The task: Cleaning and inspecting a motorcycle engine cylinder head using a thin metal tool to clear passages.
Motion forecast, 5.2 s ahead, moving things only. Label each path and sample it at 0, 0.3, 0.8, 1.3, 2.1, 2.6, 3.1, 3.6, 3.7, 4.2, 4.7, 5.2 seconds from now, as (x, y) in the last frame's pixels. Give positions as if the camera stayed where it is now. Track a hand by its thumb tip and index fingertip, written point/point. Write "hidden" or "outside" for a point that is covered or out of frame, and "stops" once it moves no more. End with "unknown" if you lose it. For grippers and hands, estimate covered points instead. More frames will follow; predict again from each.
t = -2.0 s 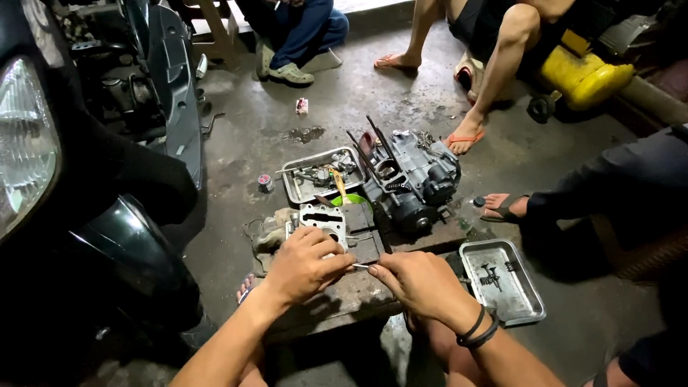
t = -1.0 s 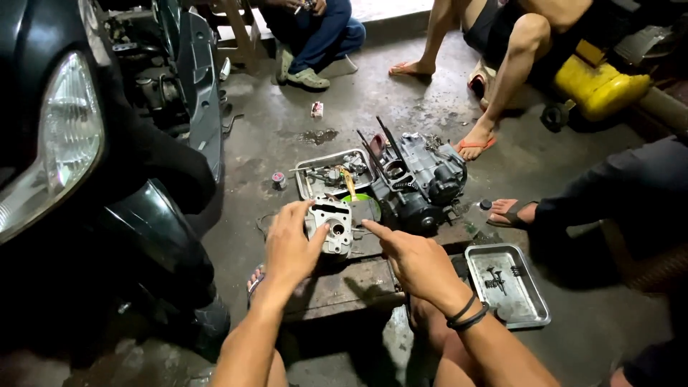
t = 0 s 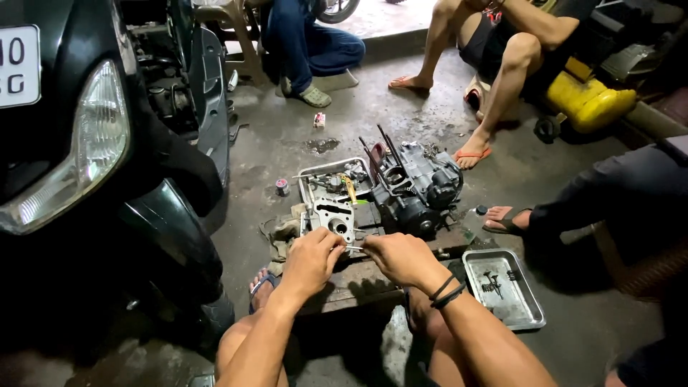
silver engine cylinder head: (333, 224) (333, 224) (332, 225) (336, 226) (341, 234) (345, 233) (341, 232) (342, 233) (341, 233) (346, 234) stops
thin metal rod tool: (355, 248) (356, 249) (366, 235) (371, 226) (372, 243) hidden hidden hidden hidden hidden hidden (353, 241)
left hand: (341, 248)/(340, 246) (344, 249)/(342, 246) (330, 227)/(302, 208) (337, 240)/(313, 213) (335, 254)/(317, 215) (340, 247)/(316, 213) (336, 252)/(311, 221) (337, 251)/(309, 219) (337, 251)/(307, 220) (340, 245)/(331, 212) (346, 248)/(347, 239) (343, 244)/(340, 238)
right hand: (374, 252)/(368, 250) (374, 251)/(370, 249) (382, 241)/(382, 241) (386, 236)/(385, 233) (391, 255)/(388, 253) (385, 245)/(365, 223) (386, 250)/(365, 236) (382, 248)/(370, 243) (385, 252)/(367, 240) (378, 250)/(368, 244) stops

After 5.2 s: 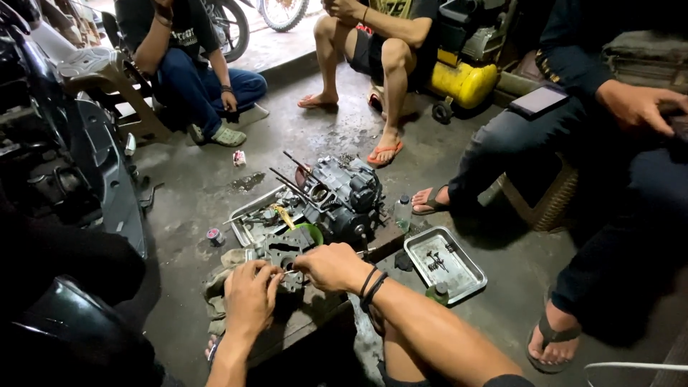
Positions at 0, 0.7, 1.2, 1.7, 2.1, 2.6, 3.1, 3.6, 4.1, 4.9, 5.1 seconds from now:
thin metal rod tool: (289, 271) (300, 260) hidden hidden hidden hidden hidden hidden hidden hidden hidden
left hand: (281, 277)/(276, 271) (258, 273)/(249, 275) (271, 277)/(243, 263) (270, 278)/(243, 264) (273, 278)/(242, 264) (272, 278)/(242, 263) (272, 278)/(242, 263) (271, 277)/(241, 265) (272, 276)/(242, 263) (280, 278)/(241, 260) (274, 277)/(238, 260)
right hand: (311, 272)/(305, 272) (314, 263)/(313, 260) (320, 265)/(292, 255) (315, 262)/(290, 252) (316, 264)/(291, 253) (317, 264)/(294, 252) (317, 263)/(294, 253) (318, 265)/(293, 254) (318, 264)/(295, 253) (316, 262)/(295, 254) (321, 265)/(301, 258)

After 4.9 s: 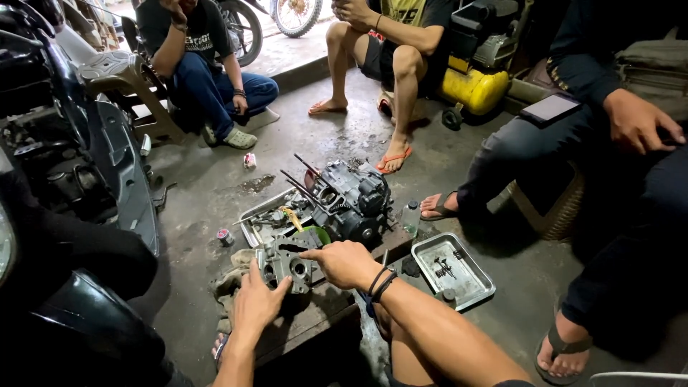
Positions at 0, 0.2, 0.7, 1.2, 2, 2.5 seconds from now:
left hand: (288, 279)/(251, 260) (283, 277)/(247, 260) (255, 290)/(242, 274) (286, 288)/(248, 267) stops
right hand: (324, 263)/(304, 255) (329, 267)/(309, 259) (351, 252)/(336, 240) (326, 288)/(318, 287) (337, 283)/(342, 282) (339, 281)/(341, 280)

